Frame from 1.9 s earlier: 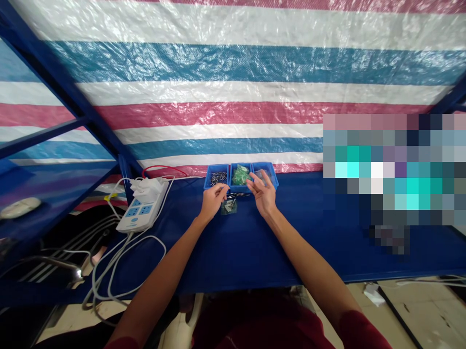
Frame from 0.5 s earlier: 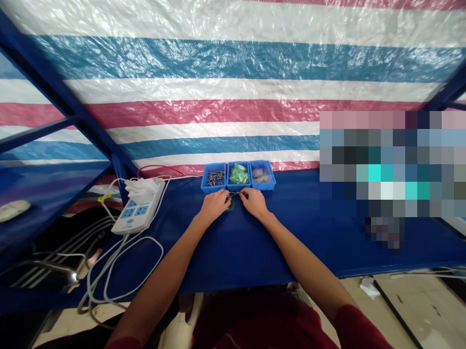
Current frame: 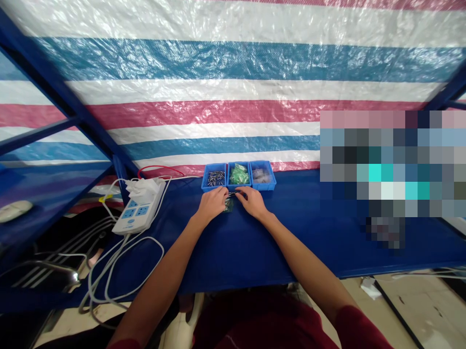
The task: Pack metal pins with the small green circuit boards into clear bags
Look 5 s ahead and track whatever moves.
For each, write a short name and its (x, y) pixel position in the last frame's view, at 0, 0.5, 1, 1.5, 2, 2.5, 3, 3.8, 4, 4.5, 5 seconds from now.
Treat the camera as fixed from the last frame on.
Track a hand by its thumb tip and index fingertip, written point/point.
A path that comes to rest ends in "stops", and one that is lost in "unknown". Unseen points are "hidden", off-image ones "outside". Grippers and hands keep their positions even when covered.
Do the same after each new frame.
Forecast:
left hand: (225, 195)/(227, 196) (231, 192)/(231, 197) (231, 191)/(231, 196) (232, 191)/(230, 200) (229, 188)/(231, 188) stops
right hand: (237, 194)/(234, 190) (236, 191)/(236, 194) (236, 191)/(235, 195) (236, 190)/(239, 201) (239, 187)/(239, 199) (241, 185)/(240, 197) (243, 184)/(241, 196) (238, 189)/(237, 196) (237, 191)/(236, 195) (237, 189)/(237, 197) (240, 185)/(240, 196)

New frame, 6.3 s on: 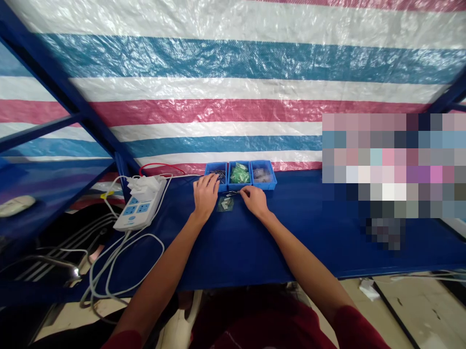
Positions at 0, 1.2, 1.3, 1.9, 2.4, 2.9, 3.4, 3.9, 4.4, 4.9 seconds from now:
left hand: (219, 180)/(220, 175) (236, 201)/(228, 199) (234, 195)/(229, 192) (234, 194)/(234, 189) (233, 194)/(235, 194) (236, 195)/(235, 194) (230, 190)/(232, 192) (232, 190)/(231, 194) (232, 189)/(234, 188) (232, 190)/(236, 188)

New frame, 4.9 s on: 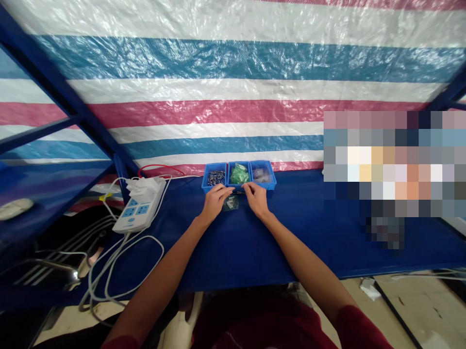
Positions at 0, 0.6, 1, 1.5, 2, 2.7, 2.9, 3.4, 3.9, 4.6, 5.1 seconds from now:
left hand: (231, 191)/(235, 189) (229, 190)/(232, 188) (231, 191)/(232, 193) (231, 188)/(230, 190) (230, 189)/(229, 192) (231, 192)/(235, 189) (233, 193)/(233, 189) (229, 190)/(227, 200) (228, 188)/(225, 193) (231, 190)/(231, 191) (231, 191)/(232, 189)
right hand: (245, 184)/(240, 189) (236, 192)/(235, 194) (238, 190)/(236, 195) (236, 190)/(235, 198) (241, 186)/(238, 193) (237, 190)/(234, 192) (237, 190)/(236, 195) (235, 191)/(238, 201) (241, 185)/(241, 197) (241, 186)/(240, 196) (235, 193)/(235, 196)

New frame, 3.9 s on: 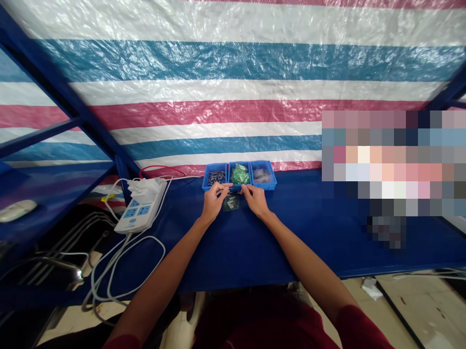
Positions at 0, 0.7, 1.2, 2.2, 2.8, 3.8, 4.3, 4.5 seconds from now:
left hand: (229, 188)/(226, 193) (231, 190)/(232, 191) (232, 190)/(233, 189) (228, 187)/(226, 192) (232, 191)/(234, 191) (233, 191)/(231, 198) (216, 184)/(218, 184) (214, 181)/(213, 179)
right hand: (242, 185)/(241, 196) (241, 186)/(241, 196) (236, 192)/(235, 196) (240, 186)/(241, 198) (242, 185)/(242, 196) (236, 191)/(237, 196) stops

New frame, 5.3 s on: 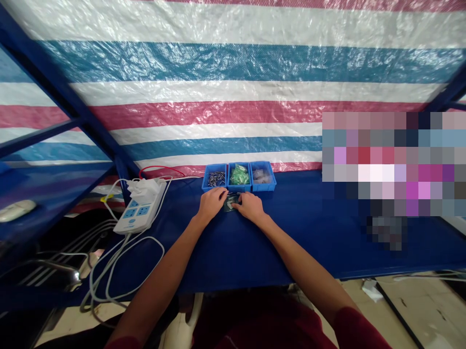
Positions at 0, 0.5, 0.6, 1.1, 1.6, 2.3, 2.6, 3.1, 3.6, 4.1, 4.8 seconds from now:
small clear bag with green circuit boards: (231, 203) (235, 197) (236, 195) (234, 191) (232, 192) (231, 189) (231, 190) (233, 191) (234, 191) (233, 190) (230, 192)
left hand: (226, 192)/(228, 194) (229, 193)/(231, 192) (230, 192)/(231, 190) (233, 191)/(230, 197) (232, 194)/(229, 199) (232, 192)/(226, 183) (230, 189)/(226, 182) (232, 193)/(232, 190) (232, 191)/(230, 188) (232, 192)/(230, 191) (228, 187)/(227, 186)
right hand: (233, 204)/(239, 203) (241, 195)/(241, 198) (241, 193)/(241, 196) (241, 189)/(243, 191) (238, 193)/(240, 193) (239, 191)/(239, 192) (239, 193)/(233, 189) (238, 190)/(237, 192) (242, 191)/(235, 185) (237, 191)/(236, 193) (235, 194)/(231, 191)

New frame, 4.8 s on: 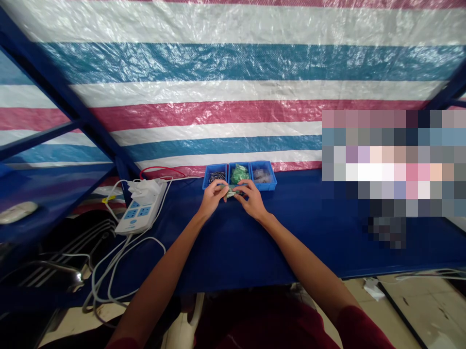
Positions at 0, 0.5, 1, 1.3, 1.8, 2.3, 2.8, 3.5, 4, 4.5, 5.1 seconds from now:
small clear bag with green circuit boards: (231, 192) (234, 196) (231, 191) (232, 190) (236, 174) (243, 174) stops
left hand: (229, 187)/(227, 186) (235, 193)/(232, 195) (228, 186)/(230, 185) (229, 188)/(225, 196) (233, 170)/(234, 171) (240, 174)/(243, 176) (238, 175)/(242, 174) (230, 197)/(230, 197) (233, 195)/(235, 192) (231, 193)/(230, 195) (230, 189)/(233, 190)
right hand: (236, 194)/(232, 191) (236, 192)/(235, 194) (238, 192)/(236, 192) (238, 188)/(240, 191) (244, 184)/(241, 189) (243, 186)/(240, 191) (246, 192)/(244, 190) (247, 195)/(245, 196) (242, 195)/(239, 195) (238, 190)/(235, 194) (236, 190)/(237, 199)

